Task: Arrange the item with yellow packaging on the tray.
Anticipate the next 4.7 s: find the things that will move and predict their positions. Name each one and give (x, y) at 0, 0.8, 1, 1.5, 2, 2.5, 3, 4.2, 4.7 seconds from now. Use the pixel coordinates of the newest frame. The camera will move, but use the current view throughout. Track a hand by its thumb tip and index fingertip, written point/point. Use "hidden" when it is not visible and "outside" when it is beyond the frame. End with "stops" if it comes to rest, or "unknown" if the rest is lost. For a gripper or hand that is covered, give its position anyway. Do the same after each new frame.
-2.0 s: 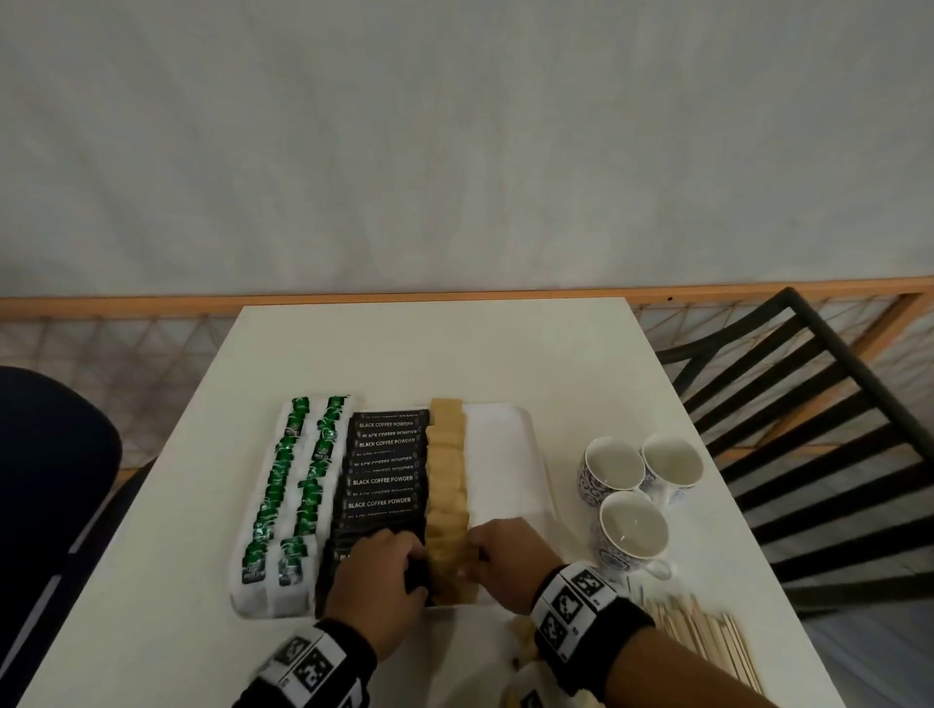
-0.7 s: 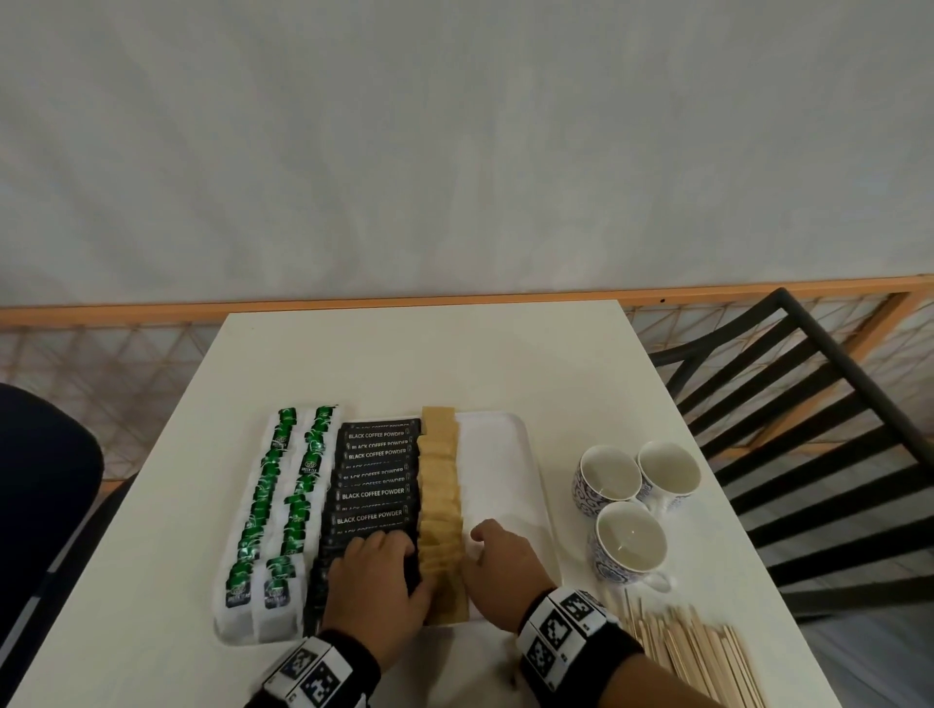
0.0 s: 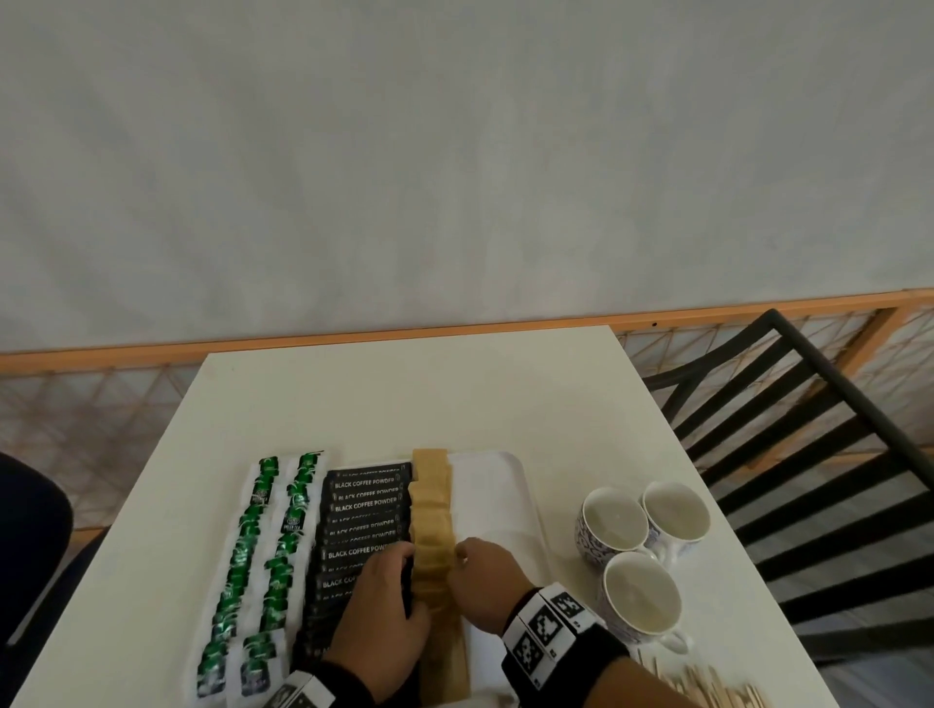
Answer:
yellow sugar packet: hidden hidden hidden hidden outside outside outside outside (522, 638)
yellow sugar packet: hidden hidden hidden hidden hidden hidden outside outside (433, 688)
left hand: (432, 591)/(428, 543) (436, 522)/(427, 480) (436, 525)/(428, 484) (414, 642)/(430, 626) outside outside outside outside (425, 670)/(435, 704)
right hand: (460, 560)/(460, 562) (446, 479)/(447, 474) (443, 478)/(444, 476) (493, 560)/(477, 533) outside outside outside outside/(626, 706) (515, 623)/(540, 640)

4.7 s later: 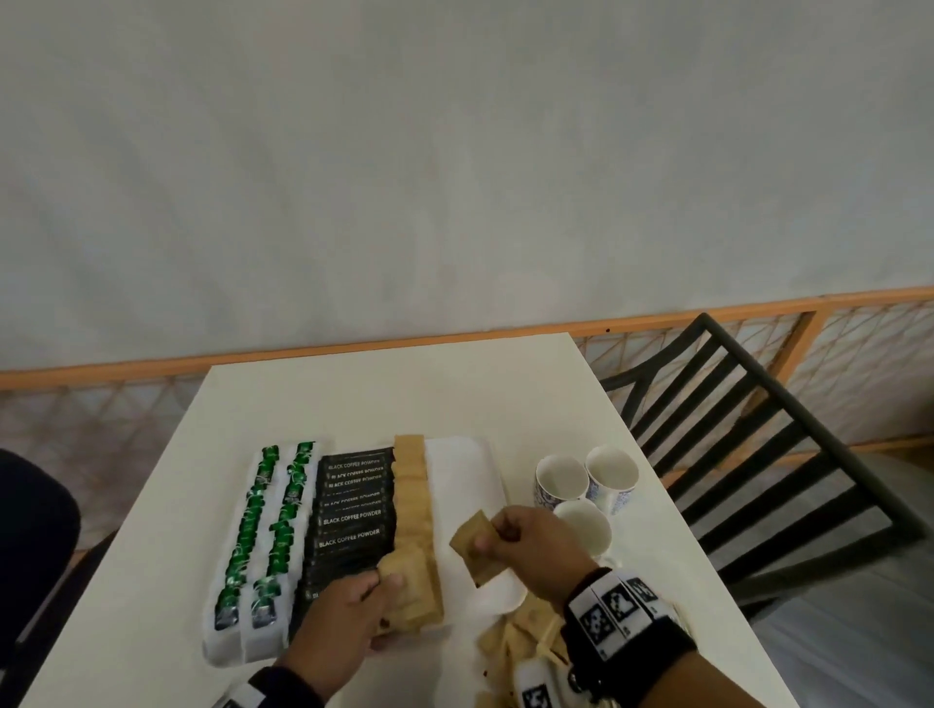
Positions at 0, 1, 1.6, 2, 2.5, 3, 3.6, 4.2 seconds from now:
yellow sugar packet: (477, 547) (437, 446) (436, 437) stops
yellow sugar packet: (409, 587) (381, 492) (394, 472) (446, 450) stops
yellow sugar packet: hidden hidden (390, 503) (396, 505) (391, 493) (408, 498) (431, 484) (442, 480)
left hand: (403, 579)/(411, 605) (376, 484)/(385, 499) (383, 464)/(395, 481) (393, 478)/(401, 488) (387, 495)/(380, 453) (404, 494)/(395, 461) (395, 487)/(399, 455) (393, 499)/(392, 464)
right hand: (474, 543)/(493, 552) (457, 443)/(451, 446) (416, 440)/(418, 460) (445, 447)/(449, 457) (441, 447)/(455, 446) (403, 508)/(399, 488) (427, 475)/(449, 481) (442, 468)/(452, 458)

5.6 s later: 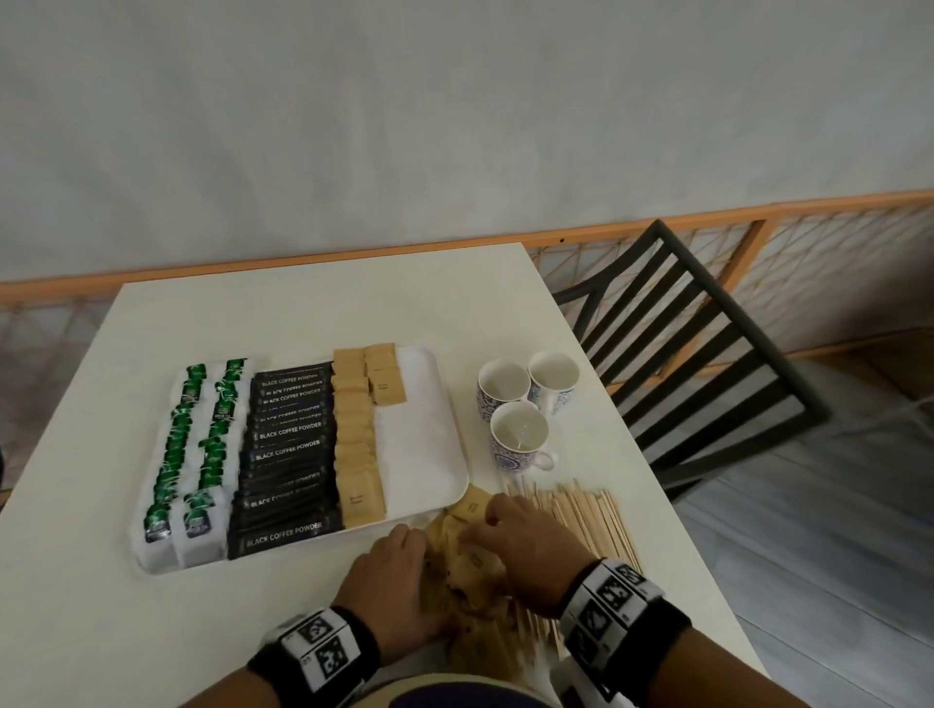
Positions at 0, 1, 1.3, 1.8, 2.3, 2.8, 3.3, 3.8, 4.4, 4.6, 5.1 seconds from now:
yellow sugar packet: (476, 569) (454, 521) (410, 496) (394, 407) (389, 390) (384, 381) stops
yellow sugar packet: (435, 581) (379, 536) (372, 478) (355, 431) (340, 406) (343, 407) (398, 407) (391, 412) (388, 405) stops
left hand: (469, 622)/(433, 564) (392, 551)/(399, 514) (400, 473)/(390, 495) (361, 429)/(370, 431) (340, 403)/(321, 364) (328, 395)/(309, 362) (335, 405)/(335, 372) (336, 410)/(332, 376) (362, 441)/(370, 427) (402, 502)/(408, 500) (464, 576)/(447, 533)
right hand: (491, 568)/(458, 532) (460, 552)/(447, 496) (414, 525)/(406, 472) (395, 408)/(391, 407) (404, 386)/(399, 375) (383, 368)/(391, 358) (393, 393)/(411, 397) (387, 392)/(405, 378) (382, 418)/(389, 389) (413, 477)/(405, 456) (459, 565)/(457, 521)

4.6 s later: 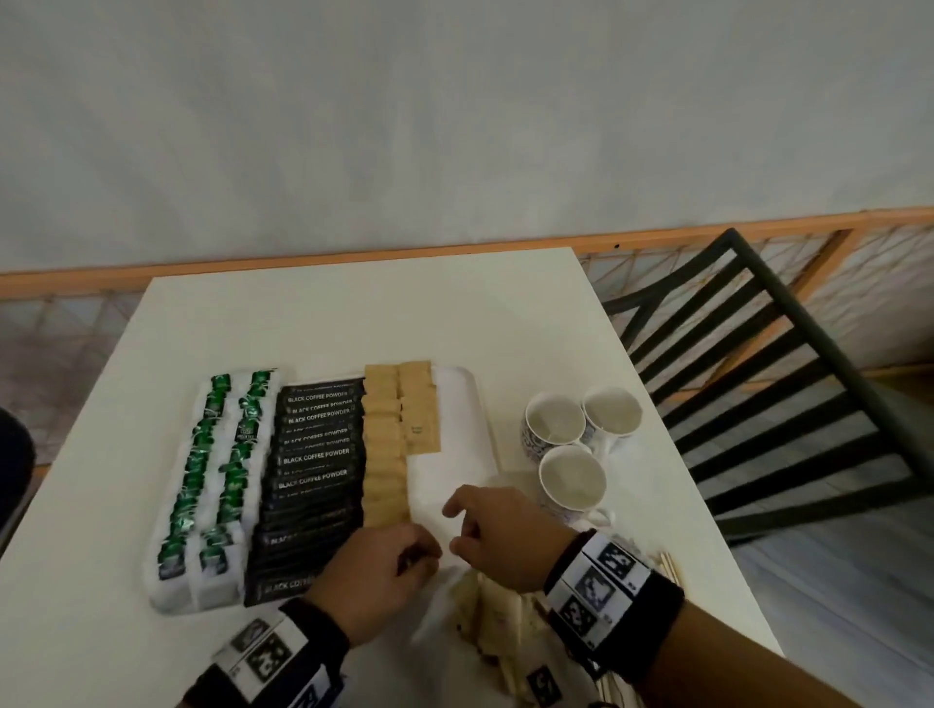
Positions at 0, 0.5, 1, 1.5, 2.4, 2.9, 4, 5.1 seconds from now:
yellow sugar packet: hidden (503, 612) (481, 600) (505, 562) (423, 450) (427, 443) (423, 430) (423, 430)
yellow sugar packet: hidden hidden hidden (481, 594) (373, 467) (377, 460) (428, 461) (425, 453)
left hand: (439, 562)/(446, 562) (505, 654)/(485, 595) (500, 645)/(484, 586) (509, 621)/(487, 595) (356, 483)/(368, 462) (359, 472)/(369, 453) (372, 483)/(381, 478) (492, 627)/(477, 587)
right hand: (452, 534)/(442, 503) (499, 640)/(497, 582) (490, 609)/(499, 607) (512, 580)/(534, 581) (446, 426)/(432, 421) (425, 455)/(433, 416) (429, 449)/(449, 464) (519, 610)/(521, 596)

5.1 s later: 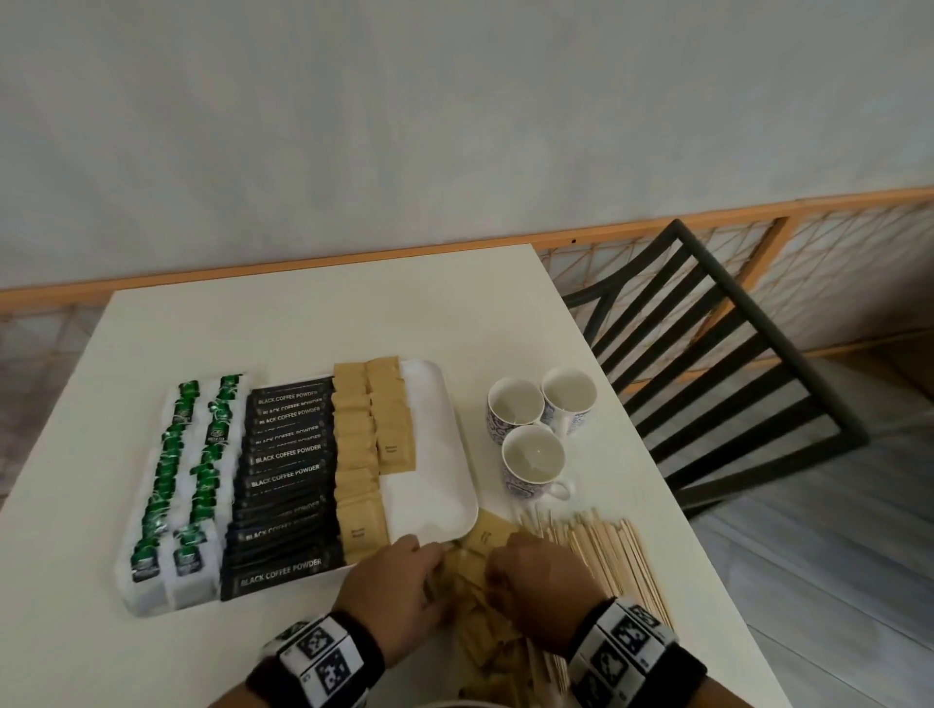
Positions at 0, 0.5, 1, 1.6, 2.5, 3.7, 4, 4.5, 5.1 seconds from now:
yellow sugar packet: (489, 536) (478, 545) (463, 556) (400, 488) (409, 463) (397, 451) stops
yellow sugar packet: (441, 581) (430, 607) (415, 577) (368, 499) (350, 488) (409, 479) (395, 471) stops
left hand: (460, 596)/(447, 563) (443, 610)/(428, 566) (420, 596)/(409, 583) (374, 476)/(377, 502) (344, 477)/(351, 488) (341, 485)/(342, 443) (343, 490)/(341, 451) (391, 542)/(394, 537) (499, 655)/(516, 594)
right hand: (486, 579)/(489, 568) (478, 569)/(494, 531) (470, 562)/(477, 558) (401, 495)/(412, 494) (414, 461)/(423, 466) (399, 484)/(423, 489) (390, 473)/(413, 466) (451, 504)/(446, 506) (499, 552)/(503, 542)

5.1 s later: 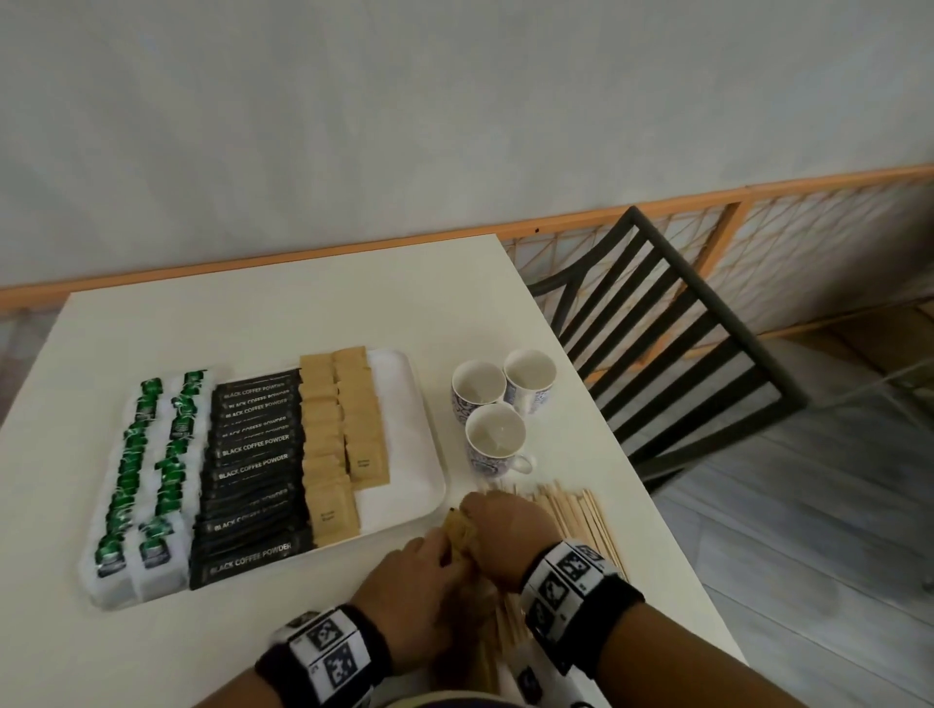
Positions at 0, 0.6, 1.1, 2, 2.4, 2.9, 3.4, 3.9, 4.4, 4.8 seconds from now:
yellow sugar packet: (460, 531) (427, 569) (411, 577) (354, 501) (377, 482) (369, 475) (363, 466) stops
yellow sugar packet: hidden hidden hidden (405, 582) (405, 582) (405, 582) (408, 575) (385, 488) (377, 492) (375, 494)
yellow sugar packet: hidden hidden hidden (382, 602) (382, 602) (382, 602) (393, 605) (397, 597) (388, 610) (366, 561)
left hand: (468, 620)/(484, 563) (403, 630)/(413, 598) (399, 636)/(386, 602) (328, 521)/(313, 526) (333, 541)/(330, 548) (348, 587)/(333, 575) (395, 605)/(392, 553) (385, 615)/(384, 557) (380, 606)/(370, 572) (358, 567)/(352, 557)
right hand: (466, 525)/(470, 516) (451, 561)/(436, 541) (427, 569)/(425, 555) (352, 527)/(350, 517) (381, 486)/(395, 487) (367, 477)/(389, 442) (401, 602)/(392, 556) (384, 487)/(376, 478) (378, 482)/(377, 457) (371, 465)/(379, 452)

